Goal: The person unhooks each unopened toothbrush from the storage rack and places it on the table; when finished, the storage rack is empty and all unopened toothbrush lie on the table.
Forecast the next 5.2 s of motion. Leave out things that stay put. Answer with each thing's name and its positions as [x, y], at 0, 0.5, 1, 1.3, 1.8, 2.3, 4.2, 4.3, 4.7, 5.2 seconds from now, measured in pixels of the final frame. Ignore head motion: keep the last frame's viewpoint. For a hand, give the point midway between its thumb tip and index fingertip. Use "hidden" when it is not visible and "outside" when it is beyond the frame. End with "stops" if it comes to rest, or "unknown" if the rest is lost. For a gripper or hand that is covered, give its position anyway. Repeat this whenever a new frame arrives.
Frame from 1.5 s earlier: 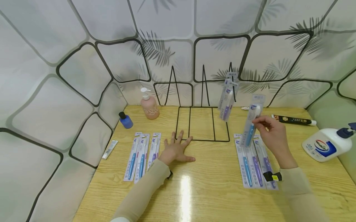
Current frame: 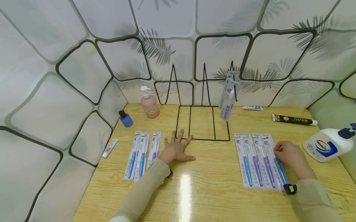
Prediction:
packaged purple toothbrush: [229, 101] [229, 101] [229, 101] [228, 100] [227, 101] [244, 107] [288, 164] [288, 164] [287, 163] hidden
right hand: [275, 152] [258, 135] [233, 115] [227, 111] [228, 109] [244, 113] [286, 153] unknown

